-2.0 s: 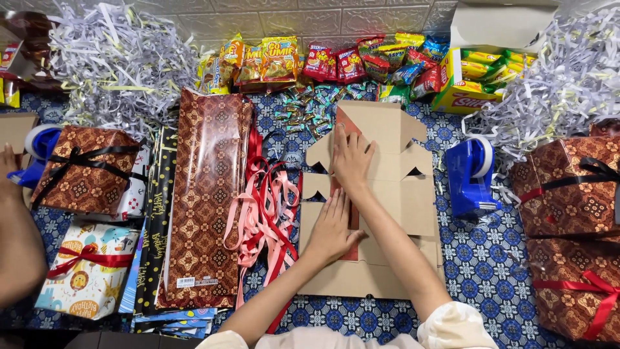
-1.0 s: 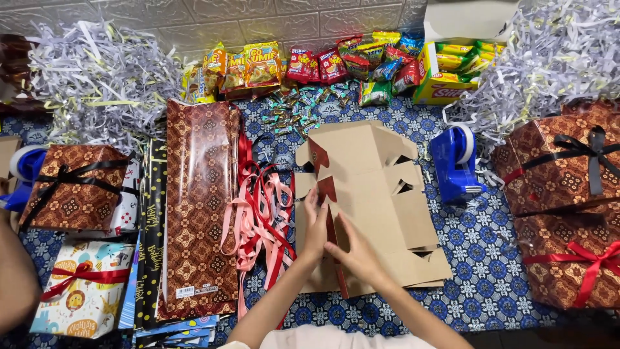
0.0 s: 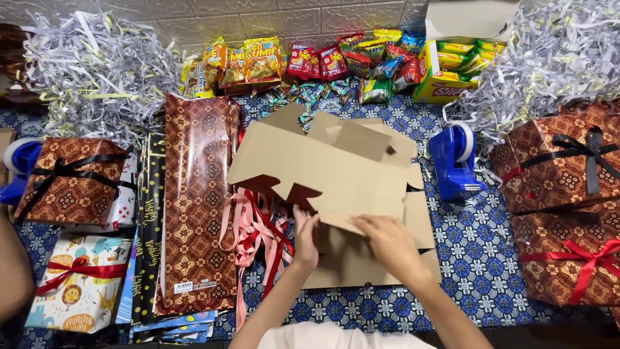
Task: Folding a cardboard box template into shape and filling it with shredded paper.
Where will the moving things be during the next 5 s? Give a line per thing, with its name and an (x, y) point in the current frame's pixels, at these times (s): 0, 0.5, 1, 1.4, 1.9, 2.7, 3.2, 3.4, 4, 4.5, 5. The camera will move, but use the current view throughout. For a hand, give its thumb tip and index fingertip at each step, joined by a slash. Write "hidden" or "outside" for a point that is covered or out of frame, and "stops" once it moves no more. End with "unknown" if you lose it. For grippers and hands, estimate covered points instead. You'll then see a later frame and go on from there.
brown cardboard box template: (329, 170) (333, 166) (335, 165) (333, 166) (334, 164) (334, 164) (330, 163) (330, 163) (333, 161) stops
left hand: (314, 216)/(293, 205) (349, 216)/(356, 190) (357, 200)/(357, 190) (356, 202)/(353, 199) (353, 202)/(354, 200) (355, 202)/(353, 200) (313, 215)/(295, 189) (314, 214)/(318, 208) (341, 198)/(345, 194) (342, 197)/(349, 197) (336, 195)/(337, 190)
right hand: (373, 235)/(350, 219) (371, 219)/(370, 196) (405, 216)/(397, 211) (384, 198)/(385, 199) (375, 197)/(380, 198) (367, 196)/(369, 183) (365, 198)/(372, 198) (365, 195)/(371, 195) (365, 194)/(371, 194) (365, 195)/(369, 196) (367, 194)/(366, 192)

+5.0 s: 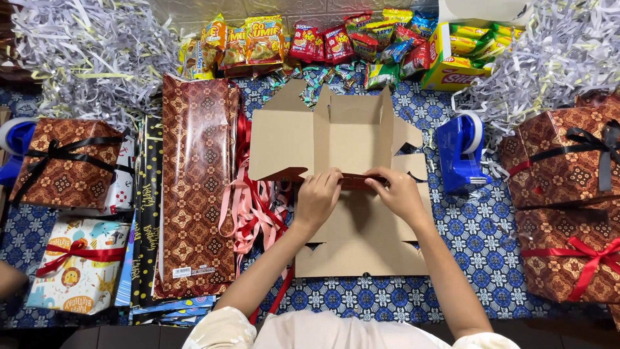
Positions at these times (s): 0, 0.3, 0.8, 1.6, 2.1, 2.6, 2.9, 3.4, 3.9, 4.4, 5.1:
brown cardboard box template: (336, 142) (334, 143) (331, 144) (339, 132) (375, 163) (381, 161) (384, 151) (390, 143) (380, 131) (380, 137) (382, 138)
left hand: (338, 182)/(339, 176) (338, 181)/(336, 179) (335, 173)/(338, 179) (349, 178)/(351, 180) (338, 191)/(347, 196) (322, 167)/(341, 161) (330, 132)/(350, 125) (392, 222)/(388, 190) (357, 180)/(357, 172) (359, 169)/(352, 173) (361, 175)/(350, 179)
right hand: (369, 181)/(368, 178) (371, 180)/(369, 182) (368, 181)/(369, 181) (370, 182)/(374, 176) (434, 177)/(435, 166) (431, 183)/(420, 173) (430, 183)/(416, 173) (423, 175)/(413, 177) (406, 186)/(405, 174) (387, 190)/(382, 185) (376, 179)/(376, 179)

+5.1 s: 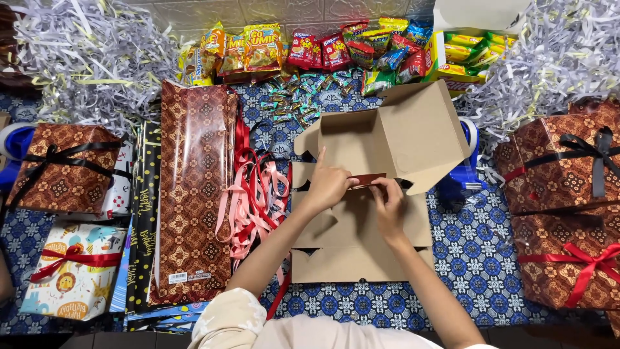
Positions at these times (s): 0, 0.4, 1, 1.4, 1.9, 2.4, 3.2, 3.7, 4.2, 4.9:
brown cardboard box template: (378, 143) (377, 142) (373, 140) (376, 143) (372, 139) (374, 140) (366, 164) (358, 175) (361, 173) (365, 169)
left hand: (358, 180)/(347, 184) (358, 179)/(349, 180) (359, 176)/(353, 180) (324, 181)/(341, 172) (341, 183)/(331, 187) (354, 186)/(340, 174) (336, 163)/(314, 139) (314, 139)/(314, 138) (314, 153)/(311, 154) (314, 151)/(312, 151)
right hand: (372, 184)/(372, 184) (374, 176)/(370, 174) (367, 182)/(365, 183) (366, 181)/(367, 172) (366, 179)/(366, 173) (368, 179)/(366, 172) (395, 177)/(388, 199) (389, 179)/(393, 148) (459, 120)/(459, 114) (481, 113)/(494, 111)

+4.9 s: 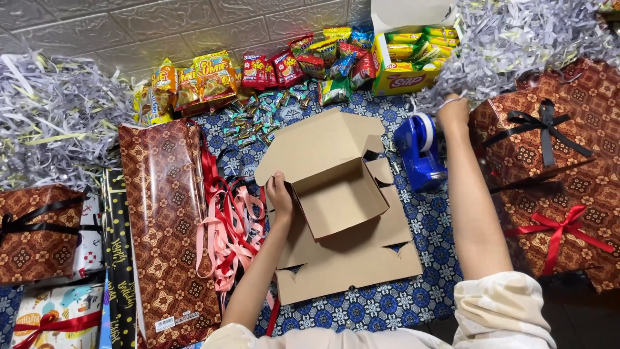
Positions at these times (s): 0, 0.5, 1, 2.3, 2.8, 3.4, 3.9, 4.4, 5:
handful of shredded paper: (455, 87) (479, 66) (297, 175) (340, 166) (342, 172) (331, 189) (330, 216) (326, 216) (327, 211)
left hand: (278, 170)/(278, 170) (262, 184)/(249, 178) (294, 198)/(288, 151) (339, 162)/(337, 158) (294, 185)/(291, 169) (335, 191)/(322, 175) (305, 222)/(309, 221) (294, 225)/(316, 207) (305, 217)/(312, 203)
right hand: (431, 106)/(442, 102) (505, 64)/(503, 55) (314, 199)/(318, 184) (328, 177)/(343, 157) (349, 171)/(345, 169) (338, 193)/(333, 187) (352, 207)/(349, 208) (336, 225)/(322, 190) (352, 210)/(340, 194)

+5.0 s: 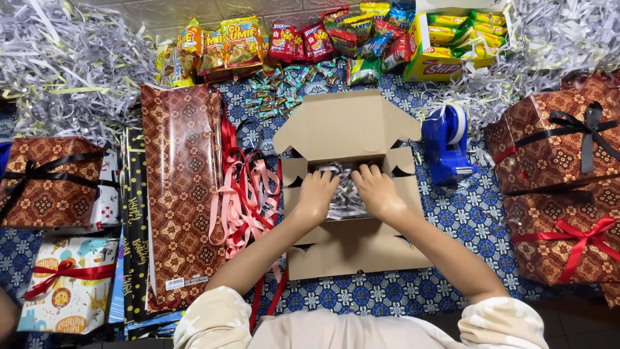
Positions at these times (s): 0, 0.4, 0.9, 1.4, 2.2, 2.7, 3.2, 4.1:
left hand: (323, 197)/(331, 184) (346, 198)/(336, 181) (333, 201)/(337, 204) (318, 187)/(330, 185) (331, 204)/(335, 182) (350, 208)/(341, 188) (335, 217)/(334, 201) (346, 212)/(347, 184)
right hand: (371, 196)/(361, 177) (386, 183)/(385, 175) (364, 197)/(360, 199) (332, 199)/(332, 185) (370, 205)/(346, 177) (371, 201)/(368, 176) (372, 214)/(357, 195) (363, 208)/(355, 179)

